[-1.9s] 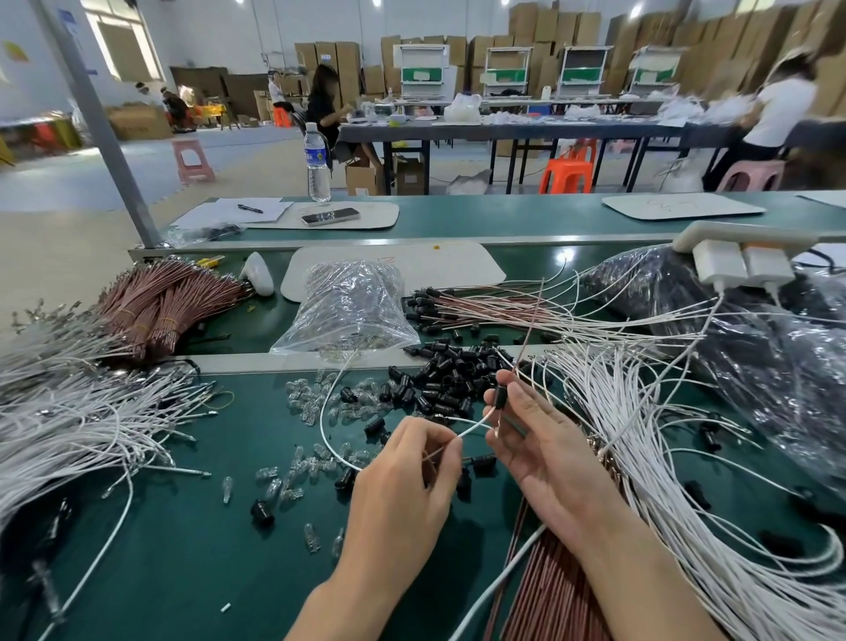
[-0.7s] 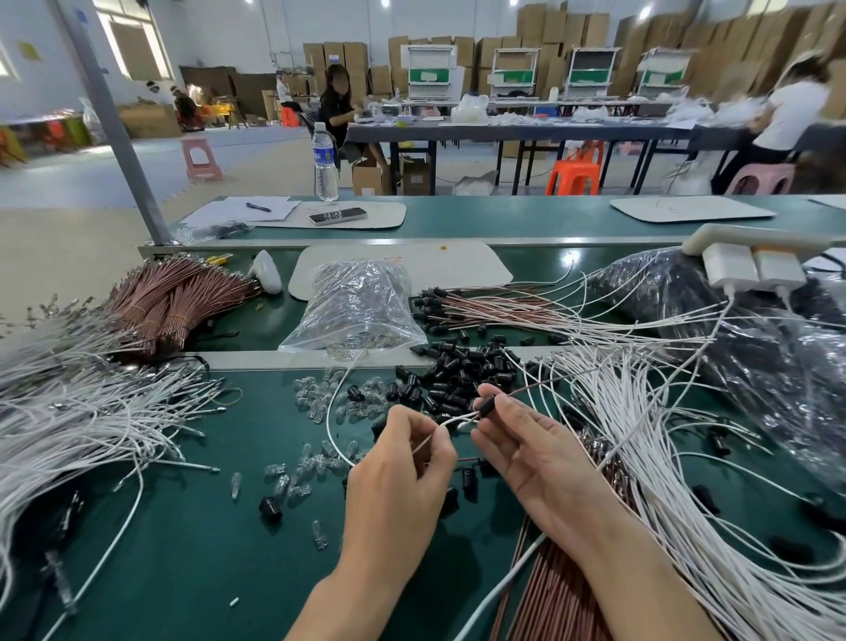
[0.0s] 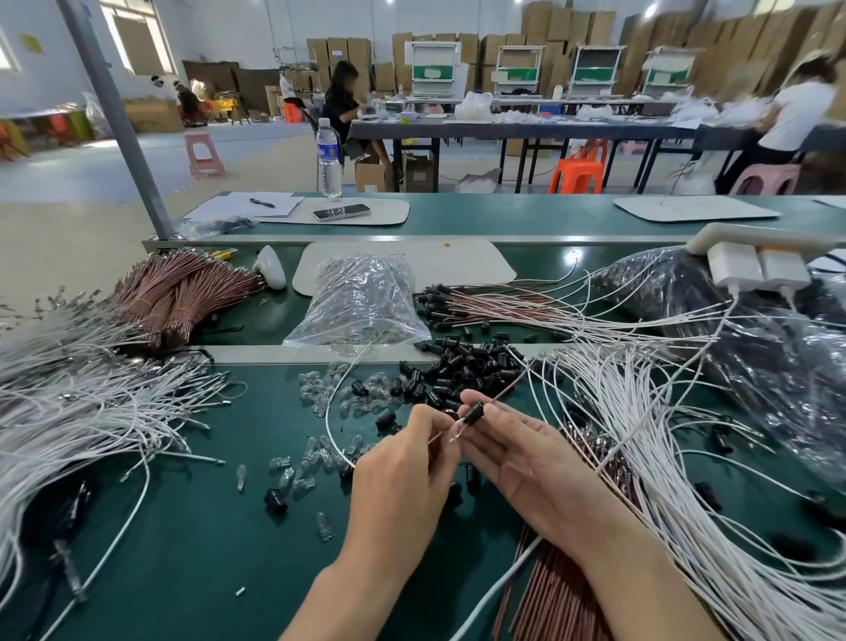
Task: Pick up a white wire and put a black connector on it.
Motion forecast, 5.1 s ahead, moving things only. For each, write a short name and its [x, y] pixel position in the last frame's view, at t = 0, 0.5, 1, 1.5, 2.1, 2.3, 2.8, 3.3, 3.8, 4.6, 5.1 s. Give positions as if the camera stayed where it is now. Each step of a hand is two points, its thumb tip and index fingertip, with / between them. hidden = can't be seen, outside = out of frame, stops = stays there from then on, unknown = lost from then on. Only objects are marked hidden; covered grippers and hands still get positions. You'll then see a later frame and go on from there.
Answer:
black connector: [473, 415] [469, 419] [483, 412] [473, 417] [454, 414] [437, 403] [334, 365] [433, 397] [484, 407] [495, 405] [504, 402]
white wire: [338, 449] [338, 449] [342, 442] [354, 441] [430, 419] [486, 389] [505, 363] [566, 326] [568, 356] [559, 359] [561, 361]
brown wire: [502, 393] [499, 396] [510, 398] [496, 404] [510, 400] [519, 390] [418, 334] [518, 337] [566, 391] stops
left hand: [459, 438]/[450, 440] [461, 434]/[453, 439] [465, 434]/[456, 425] [478, 443]/[462, 419] [457, 418]/[449, 406] [432, 410]/[431, 389] [331, 377]/[327, 358] [424, 405]/[434, 396] [454, 423]/[462, 419] stops
right hand: [483, 410]/[458, 396] [479, 414]/[453, 401] [493, 409]/[470, 397] [483, 421]/[474, 403] [547, 377]/[532, 383] [613, 361]/[593, 372] [715, 370]/[688, 380] [487, 400]/[464, 381] [504, 398]/[487, 386] [474, 416]/[476, 396] [482, 411]/[484, 391]

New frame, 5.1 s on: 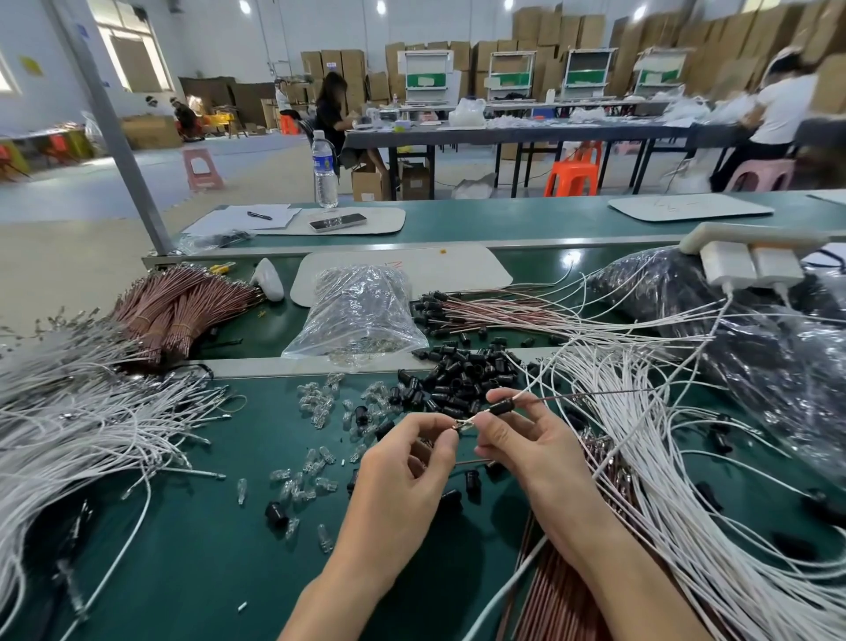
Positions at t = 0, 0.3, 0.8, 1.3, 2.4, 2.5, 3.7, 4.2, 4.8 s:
left hand: [453, 433]/[459, 430] [447, 429]/[453, 440] [447, 433]/[448, 449] [444, 430]/[451, 448] [333, 460]/[387, 413] [338, 448]/[383, 413] [454, 437]/[455, 418] stops
right hand: [479, 417]/[480, 397] [472, 422]/[475, 400] [463, 430]/[471, 407] [454, 428]/[441, 423] [478, 408]/[463, 416] [483, 407]/[465, 413] [475, 417]/[464, 427] [475, 418]/[461, 427] [474, 417]/[459, 422]

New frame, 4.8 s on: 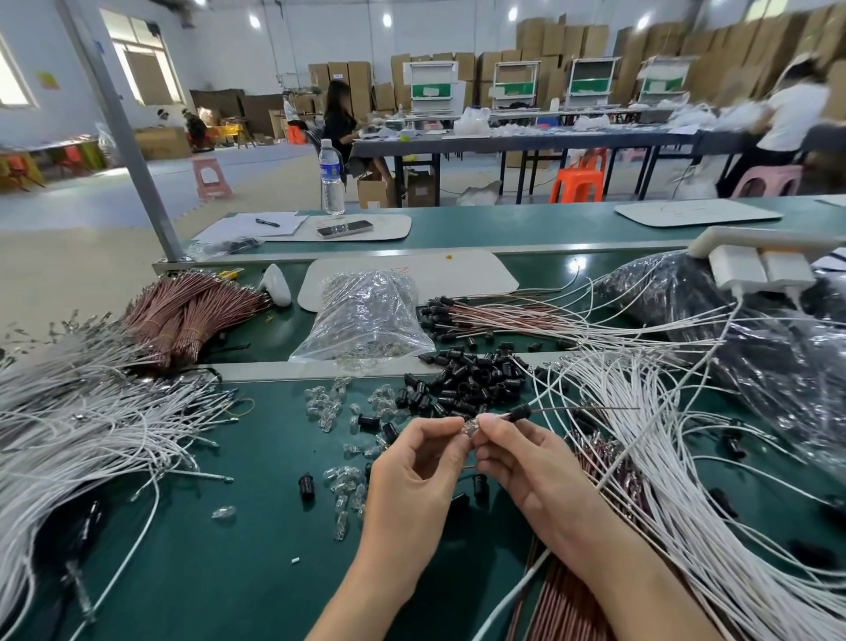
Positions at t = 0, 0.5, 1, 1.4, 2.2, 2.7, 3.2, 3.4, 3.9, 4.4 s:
black connector: [520, 414] [515, 421] [516, 418] [512, 419] [498, 410] [475, 419] [468, 430] [468, 431] [452, 435] [447, 432]
white wire: [566, 374] [565, 381] [566, 377] [565, 376] [562, 368] [552, 368] [547, 372] [547, 374] [551, 382] [551, 384]
brown wire: [563, 408] [566, 412] [560, 409] [558, 410] [548, 398] [539, 407] stops
small clear plastic insert: [471, 427] [469, 432] [472, 431] [467, 434] [459, 429] [458, 427] [455, 435] hidden hidden hidden
right hand: [483, 420]/[468, 425] [477, 428]/[462, 431] [479, 428]/[465, 435] [473, 427]/[457, 433] [480, 415]/[457, 423] [487, 411]/[462, 405] [482, 421]/[457, 418] [480, 421]/[457, 418] [479, 427]/[471, 423] [479, 422]/[470, 416]

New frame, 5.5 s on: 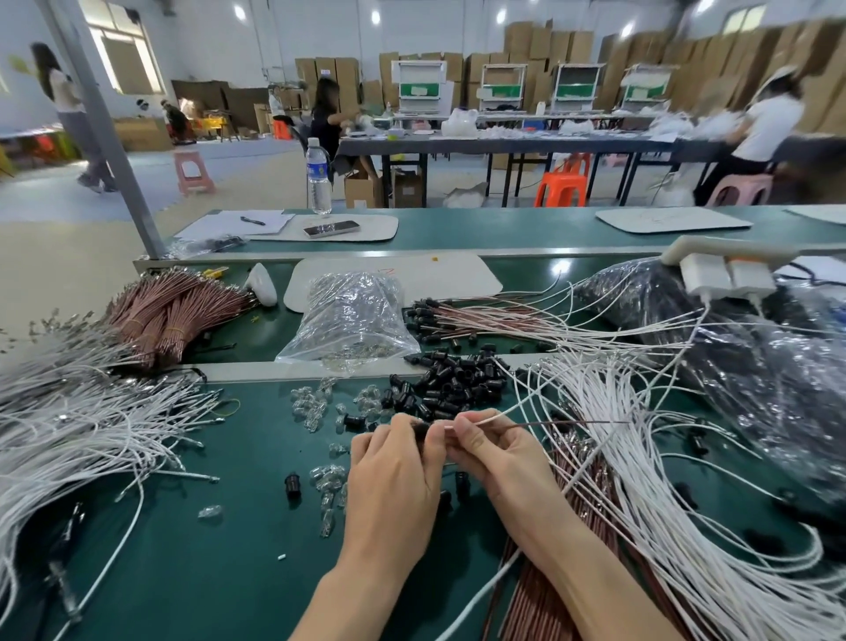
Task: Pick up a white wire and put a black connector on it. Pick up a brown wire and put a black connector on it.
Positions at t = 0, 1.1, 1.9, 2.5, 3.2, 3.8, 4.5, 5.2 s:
black connector: [420, 430] [429, 301] hidden hidden hidden hidden hidden hidden
white wire: [539, 390] [556, 294] hidden hidden hidden hidden hidden hidden
brown wire: [535, 423] [519, 302] hidden hidden hidden hidden hidden hidden
white wire: hidden hidden [529, 397] [440, 370] [384, 407] [340, 397] [388, 413] [393, 417]
left hand: [435, 423]/[429, 447] [421, 284]/[428, 300] [474, 433]/[499, 411] [310, 310]/[311, 304] [379, 416]/[383, 403] [338, 404]/[347, 411] [384, 427]/[393, 420] [390, 427]/[400, 424]
right hand: [457, 420]/[449, 419] [598, 284]/[583, 298] [538, 354]/[521, 355] [484, 409]/[469, 410] [493, 376]/[481, 353] [442, 382]/[440, 365] [528, 381]/[516, 371] [537, 381]/[526, 360]

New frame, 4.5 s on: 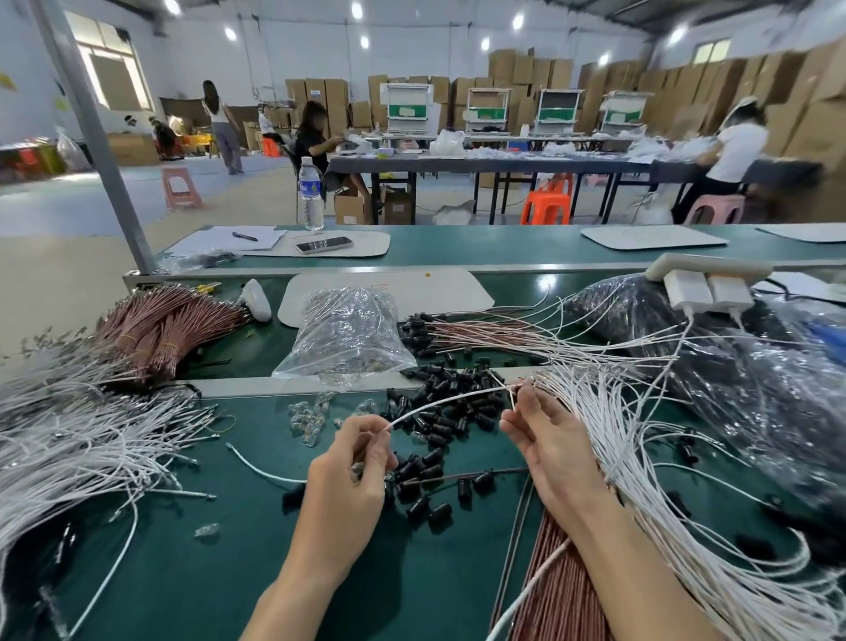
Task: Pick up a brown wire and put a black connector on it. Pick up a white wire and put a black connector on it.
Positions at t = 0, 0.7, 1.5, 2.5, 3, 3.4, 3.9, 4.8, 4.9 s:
white wire: [389, 426] [393, 430] [406, 437] [449, 429] [557, 384] [548, 389] [551, 391] [513, 403] [507, 409]
black connector: [518, 394] [521, 391] [488, 403] [442, 435] [571, 385] [568, 390] [565, 393] [500, 402] [492, 410]
brown wire: [463, 476] [463, 476] [463, 476] [463, 476] [463, 476] [463, 476] [496, 464] [388, 412] [402, 408]
left hand: [385, 440]/[393, 433] [390, 440]/[400, 437] [404, 452]/[412, 444] [419, 449]/[416, 437] [498, 501]/[490, 498] [470, 474]/[482, 450] [466, 450]/[472, 440] [422, 407]/[421, 400] [419, 409]/[419, 402]
right hand: [524, 393]/[512, 383] [533, 393]/[521, 373] [494, 415]/[492, 378] [438, 442]/[433, 413] [568, 390]/[575, 356] [559, 394]/[572, 364] [558, 397]/[571, 367] [503, 407]/[497, 387] [495, 410]/[485, 392]

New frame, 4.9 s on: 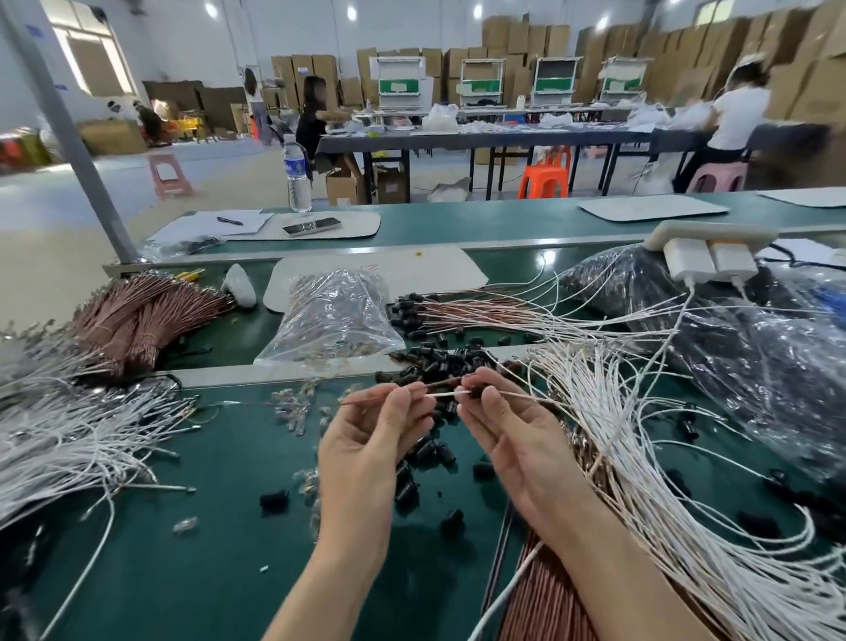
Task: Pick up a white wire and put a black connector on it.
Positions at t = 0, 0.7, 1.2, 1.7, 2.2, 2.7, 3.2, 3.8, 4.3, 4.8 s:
white wire: [496, 391] [498, 391] [491, 391] [470, 414] [451, 383] [461, 407] [471, 373] [497, 376] [500, 366] [512, 374]
black connector: [480, 393] [481, 389] [461, 397] [440, 417] [389, 386] [423, 410] [368, 389] [423, 420] [431, 418] [435, 418]
brown wire: [383, 394] [342, 403] [365, 400] [377, 407] [437, 371] [461, 394] [447, 358] [513, 393] [512, 369] [513, 373]
left hand: [400, 394]/[402, 387] [400, 404]/[400, 402] [401, 407]/[405, 405] [428, 417]/[429, 411] [373, 393]/[384, 381] [403, 406]/[421, 394] [347, 390]/[371, 378] [411, 414]/[442, 404] [411, 419]/[434, 416] [417, 425]/[428, 415]
right hand: [484, 392]/[472, 374] [490, 391]/[478, 373] [464, 407]/[460, 377] [439, 414]/[437, 406] [531, 370]/[507, 381] [448, 407]/[428, 394] [535, 372]/[514, 367] [432, 419]/[424, 401] [443, 409]/[436, 397] [465, 399]/[464, 382]

